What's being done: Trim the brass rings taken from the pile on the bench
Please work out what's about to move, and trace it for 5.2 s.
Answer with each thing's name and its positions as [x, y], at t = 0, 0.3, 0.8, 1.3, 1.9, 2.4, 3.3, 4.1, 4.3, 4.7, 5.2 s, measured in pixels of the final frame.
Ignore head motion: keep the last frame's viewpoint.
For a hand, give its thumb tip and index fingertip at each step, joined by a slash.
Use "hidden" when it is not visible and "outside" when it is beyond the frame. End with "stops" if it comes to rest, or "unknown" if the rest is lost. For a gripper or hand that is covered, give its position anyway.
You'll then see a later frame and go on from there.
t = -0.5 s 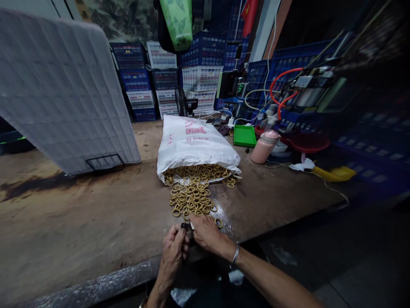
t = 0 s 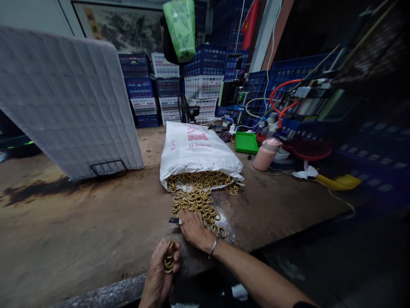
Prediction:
small thread snips: [176, 221] [179, 219] [194, 221] [194, 228] [191, 234] [194, 220] [183, 187] [202, 227] [206, 231] [208, 231] [202, 248]
bunch of brass rings: [169, 262] [167, 256] [172, 245] [174, 244] [176, 250] [178, 256] [177, 252] hidden hidden hidden hidden
brass ring: hidden hidden [183, 233] [185, 236] [185, 237] [189, 241] hidden hidden hidden hidden hidden
brass ring: hidden hidden hidden hidden hidden hidden hidden [190, 234] [197, 240] [201, 245] [202, 246]
left hand: [170, 240]/[172, 243] [168, 239]/[169, 241] [184, 235]/[182, 229] [185, 235]/[184, 240] [183, 235]/[183, 241] [186, 241]/[186, 250] [178, 233]/[182, 240] [191, 236]/[192, 245] [199, 243]/[199, 249] [201, 247]/[199, 253] [203, 250]/[201, 259]
right hand: [184, 223]/[180, 217] [187, 222]/[182, 217] [188, 231]/[187, 233] [187, 230]/[191, 238] [193, 236]/[190, 239] [201, 224]/[197, 220] [190, 190]/[187, 188] [193, 231]/[194, 234] [197, 237]/[201, 242] [201, 235]/[202, 242] [210, 255]/[200, 249]

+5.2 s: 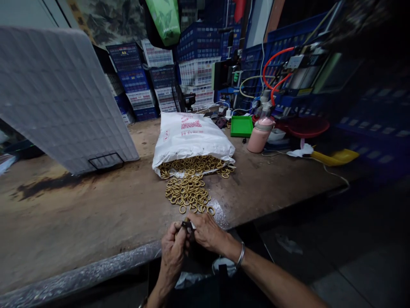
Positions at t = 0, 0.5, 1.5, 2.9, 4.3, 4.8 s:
small thread snips: [189, 225] [188, 230] [186, 233] [209, 196] [195, 221] [193, 228]
left hand: [186, 225]/[186, 234] [183, 230]/[185, 237] [184, 236]/[184, 243] [195, 239]/[197, 237] [188, 229]/[190, 238] [185, 227]/[186, 234]
right hand: [196, 230]/[188, 226] [195, 231]/[189, 228] [193, 229]/[190, 225] [206, 199]/[205, 200] [188, 225]/[190, 232] [194, 231]/[191, 232]

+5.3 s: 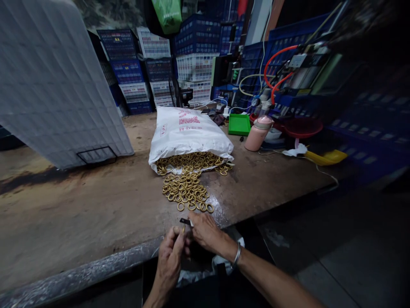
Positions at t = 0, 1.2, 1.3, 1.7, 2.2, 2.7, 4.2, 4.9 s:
small thread snips: [186, 222] [175, 209] [177, 208] [185, 215] [186, 215] [185, 220] [202, 215] [196, 212]
right hand: [195, 227]/[190, 223] [182, 216]/[178, 207] [179, 214]/[176, 209] [180, 216]/[180, 218] [179, 217]/[182, 223] [188, 223]/[182, 222] [207, 218]/[199, 213] [189, 213]/[190, 220]

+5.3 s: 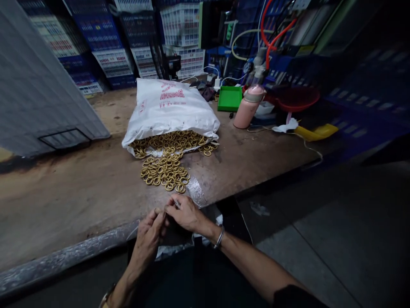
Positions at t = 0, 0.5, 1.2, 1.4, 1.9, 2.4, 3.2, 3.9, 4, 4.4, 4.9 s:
small thread snips: [176, 204] [176, 201] [164, 215] [164, 215] [179, 190] [180, 190] [173, 184] [170, 187] [173, 185] [165, 196] [170, 178]
bunch of brass rings: hidden hidden hidden hidden [146, 239] [152, 220] hidden hidden hidden hidden hidden
brass ring: [165, 210] [165, 211] [154, 216] [155, 215] hidden hidden hidden hidden hidden hidden hidden
brass ring: hidden hidden hidden hidden hidden hidden [162, 188] [160, 190] [161, 192] [158, 192] [157, 197]
left hand: [165, 210]/[166, 222] [163, 212]/[164, 219] [152, 214]/[154, 219] [152, 218]/[154, 225] [150, 216]/[157, 218] [154, 202]/[157, 203] [162, 191]/[165, 195] [157, 192]/[160, 202] [155, 192]/[159, 201] [156, 193]/[158, 198] [151, 196]/[157, 204]
right hand: [165, 207]/[168, 210] [169, 205]/[169, 210] [171, 221]/[160, 217] [173, 221]/[163, 215] [183, 192]/[181, 185] [188, 194]/[182, 188] [165, 185]/[169, 193] [162, 186]/[164, 193] [165, 185]/[166, 192] [173, 200]/[164, 197] [178, 181]/[172, 178]

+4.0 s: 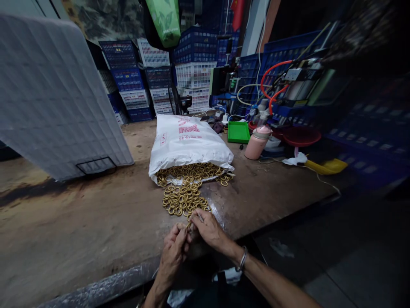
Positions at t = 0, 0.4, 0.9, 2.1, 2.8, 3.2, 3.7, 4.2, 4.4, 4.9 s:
small thread snips: [199, 217] [191, 229] [193, 209] [185, 213] [189, 215] [188, 219] [190, 218] [181, 227] [187, 214] [189, 188]
bunch of brass rings: hidden hidden hidden [175, 237] [176, 241] [178, 243] [175, 245] [172, 245] [170, 245] [167, 245]
brass ring: hidden hidden hidden [178, 213] [181, 224] [179, 224] [181, 222] [178, 226] [177, 228] hidden
left hand: [186, 225]/[187, 235] [188, 227]/[187, 231] [184, 229]/[187, 238] [176, 220]/[177, 217] [178, 224]/[180, 231] [180, 226]/[180, 231] [177, 228]/[177, 235] [176, 228]/[176, 234] [175, 231]/[174, 236] [169, 227]/[173, 227]
right hand: [192, 217]/[193, 225] [200, 234]/[190, 231] [201, 213]/[195, 209] [181, 213]/[181, 214] [182, 217]/[183, 224] [179, 221]/[182, 227] [184, 220]/[182, 226] [189, 227]/[182, 224] [195, 218]/[188, 215] [192, 191]/[192, 187]

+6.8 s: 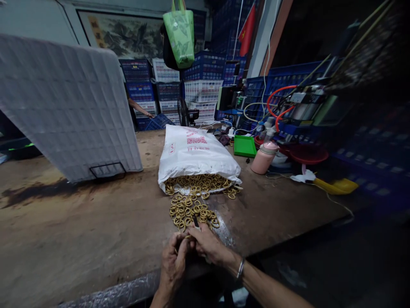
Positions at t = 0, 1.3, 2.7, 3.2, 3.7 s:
small thread snips: [196, 222] [187, 241] [188, 202] [189, 230] [190, 232]
left hand: [188, 240]/[190, 240] [181, 240]/[181, 243] [175, 238]/[175, 241] [178, 234]/[179, 238] [182, 239]/[182, 245]
right hand: [188, 228]/[189, 234] [194, 248]/[188, 246] [193, 208]/[188, 204] [183, 232]/[183, 234] [183, 233]/[187, 241]

